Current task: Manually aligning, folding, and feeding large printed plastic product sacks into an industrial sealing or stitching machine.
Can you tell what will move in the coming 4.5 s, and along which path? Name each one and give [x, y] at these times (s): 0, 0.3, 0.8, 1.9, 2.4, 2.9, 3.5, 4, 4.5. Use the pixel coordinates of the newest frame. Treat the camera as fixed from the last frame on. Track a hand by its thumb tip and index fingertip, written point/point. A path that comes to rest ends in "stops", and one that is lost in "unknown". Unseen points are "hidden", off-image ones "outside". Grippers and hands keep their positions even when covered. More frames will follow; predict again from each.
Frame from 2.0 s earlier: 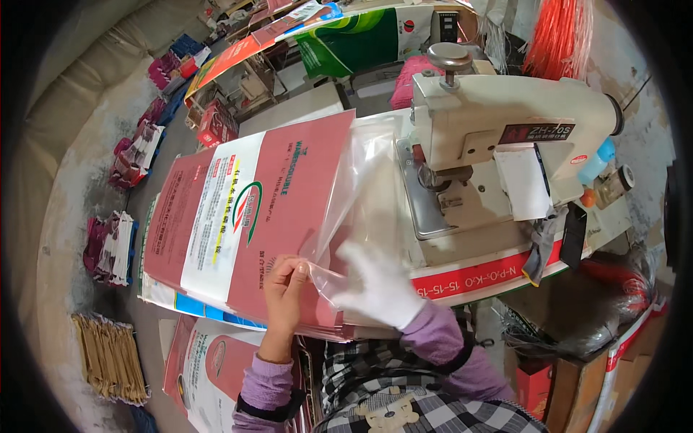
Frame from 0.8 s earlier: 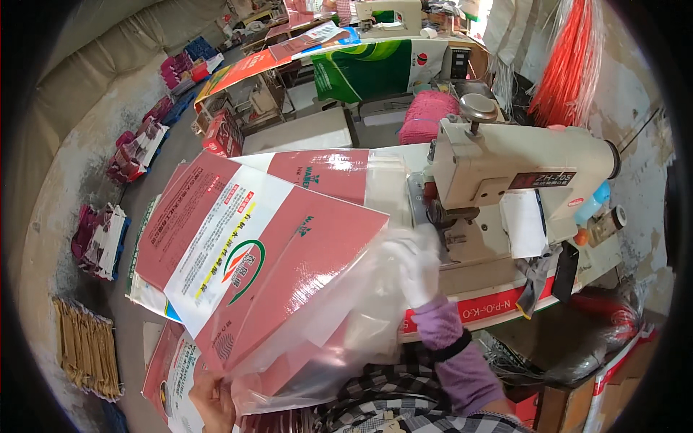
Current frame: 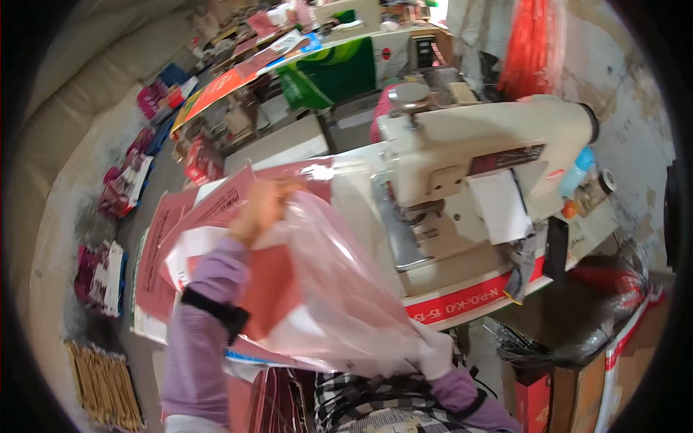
pink and white printed plastic sack: [284, 279] [350, 284] [339, 236] [343, 272] [342, 234] [350, 230] [319, 244] [285, 287] [243, 235]
left hand: [287, 201]/[297, 194] [373, 216]/[385, 214] [384, 314]/[390, 297] [376, 385]/[372, 377] [394, 358]/[386, 354] [357, 329]/[355, 317] [239, 169]/[237, 160] [216, 378]/[217, 358] [188, 314]/[205, 309]
right hand: [416, 340]/[415, 322] [454, 370]/[449, 355] [427, 321]/[422, 306] [387, 330]/[406, 297] [389, 268]/[400, 238] [399, 286]/[408, 252] [407, 319]/[406, 300] [406, 331]/[402, 321] [291, 336]/[294, 326]

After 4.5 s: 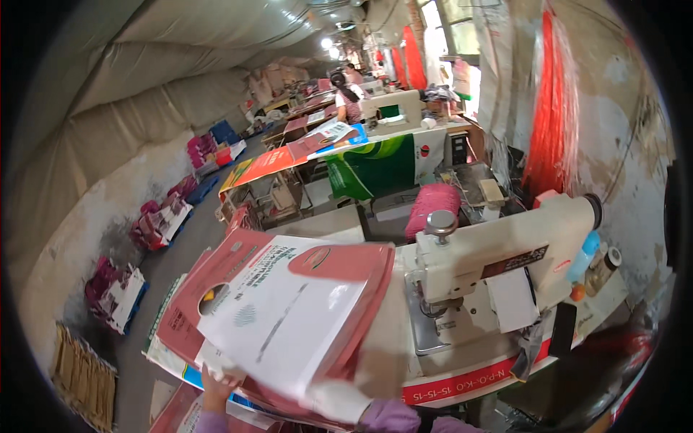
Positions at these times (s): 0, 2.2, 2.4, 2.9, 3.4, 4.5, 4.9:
pink and white printed plastic sack: [276, 309] hidden hidden hidden [156, 404] hidden hidden
pink and white printed plastic sack: hidden [257, 321] [261, 326] [259, 323] [243, 345] [203, 357] [359, 357]
left hand: [204, 363]/[221, 364] [310, 371]/[315, 376] [316, 371]/[323, 368] [319, 377]/[320, 384] outside [161, 296]/[163, 291] [388, 296]/[397, 296]
right hand: [309, 398]/[312, 390] [350, 372]/[358, 367] [321, 384]/[324, 379] [322, 403]/[317, 396] [352, 323]/[355, 319] [289, 428]/[287, 421] [457, 422]/[463, 404]

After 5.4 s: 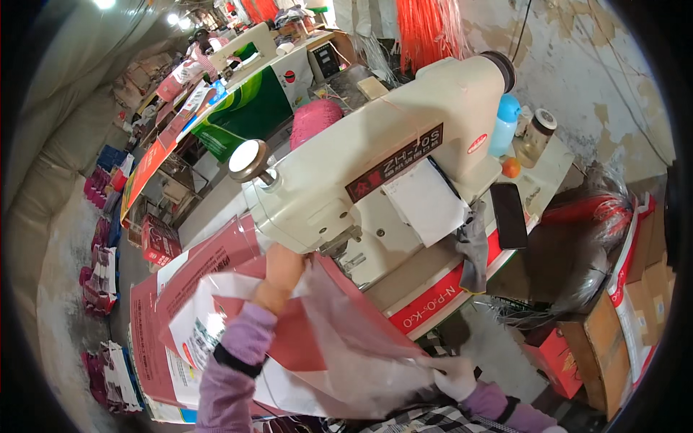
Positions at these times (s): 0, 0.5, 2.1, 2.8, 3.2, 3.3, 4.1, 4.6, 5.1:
pink and white printed plastic sack: [290, 336] [241, 310] [265, 328] [285, 326] [246, 326] [243, 327] [240, 315] [196, 347] outside
left hand: [313, 256]/[322, 246] [282, 388]/[288, 373] [390, 388]/[395, 372] [361, 416]/[367, 409] [167, 293]/[164, 278] [136, 301]/[134, 293] [229, 394]/[232, 382] [225, 419]/[231, 407] outside
right hand: [432, 369]/[420, 359] [353, 297]/[349, 283] [345, 303]/[343, 274] [346, 295]/[350, 282] [361, 334]/[348, 311] [365, 356]/[349, 337] [346, 375]/[342, 362] [294, 327]/[288, 296] [259, 430]/[245, 428]

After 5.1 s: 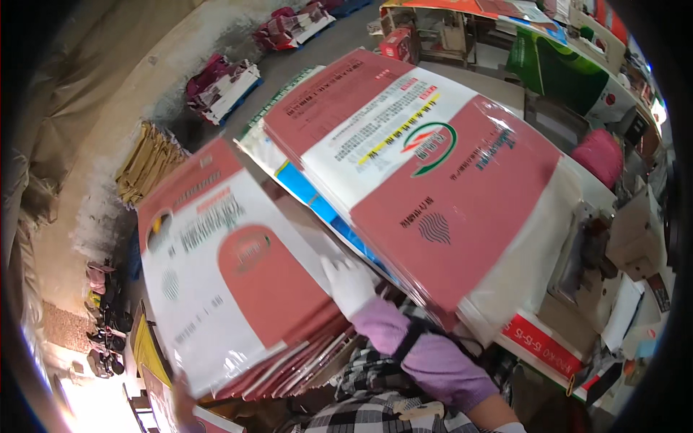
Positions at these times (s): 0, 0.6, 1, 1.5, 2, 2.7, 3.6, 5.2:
pink and white printed plastic sack: [227, 271] [305, 272] stops
pink and white printed plastic sack: [422, 162] [441, 162] [449, 166] [435, 152] [441, 152] [427, 181] [430, 183] [485, 207]
left hand: [194, 371]/[194, 363] [412, 324]/[415, 303] [489, 280]/[488, 278] [470, 247]/[472, 248] [458, 259]/[449, 259] [330, 281]/[332, 275] [471, 77]/[483, 67] [501, 351]/[493, 352]
right hand: [347, 269]/[338, 252] [384, 336]/[385, 326] [525, 286]/[515, 291] [474, 282]/[486, 272] [461, 281]/[455, 262] [544, 247]/[565, 248] [479, 315]/[491, 302] [517, 316]/[523, 295]

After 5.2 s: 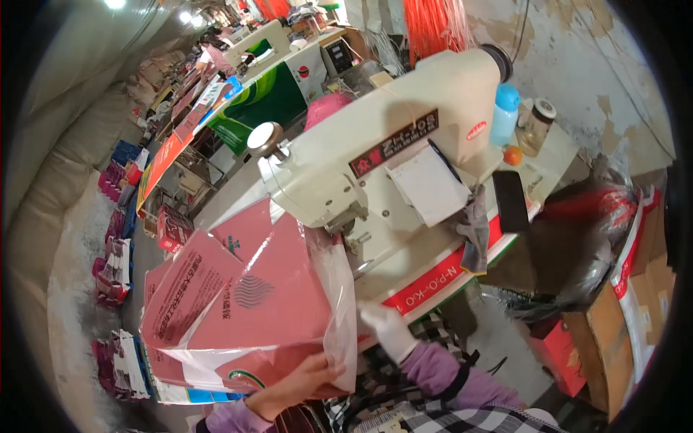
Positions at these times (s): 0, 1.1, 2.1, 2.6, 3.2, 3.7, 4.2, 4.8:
pink and white printed plastic sack: [254, 309] [278, 285] [283, 296] [287, 278] [216, 276] [238, 325] [264, 320] [240, 276]
left hand: [346, 365]/[353, 366] [310, 344]/[310, 331] [375, 384]/[370, 371] [317, 322]/[335, 293] [88, 313]/[84, 306] [300, 256]/[299, 245] [375, 328]/[379, 310] [242, 357]/[243, 349]
right hand: [349, 325]/[340, 309] [372, 294]/[371, 284] [376, 324]/[380, 285] [351, 285]/[348, 258] [317, 352]/[312, 335] [352, 373]/[369, 373] [385, 372]/[390, 369] [311, 344]/[320, 338]

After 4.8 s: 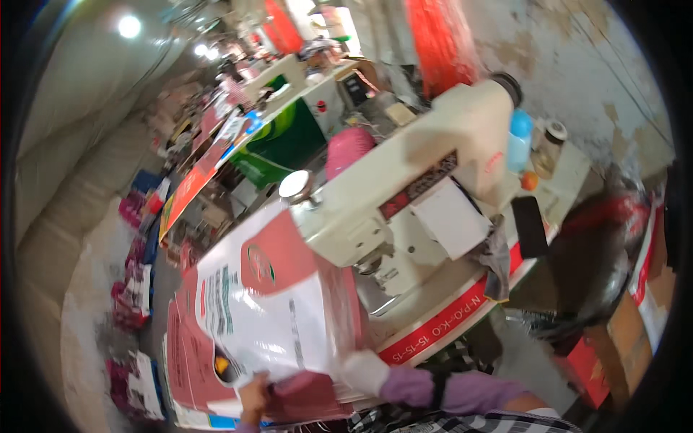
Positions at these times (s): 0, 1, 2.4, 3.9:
pink and white printed plastic sack: [265, 309] outside outside outside
pink and white printed plastic sack: [298, 398] [298, 398] [248, 337] [256, 382]
right hand: [336, 373]/[344, 368] outside [309, 390]/[309, 382] [328, 334]/[331, 326]

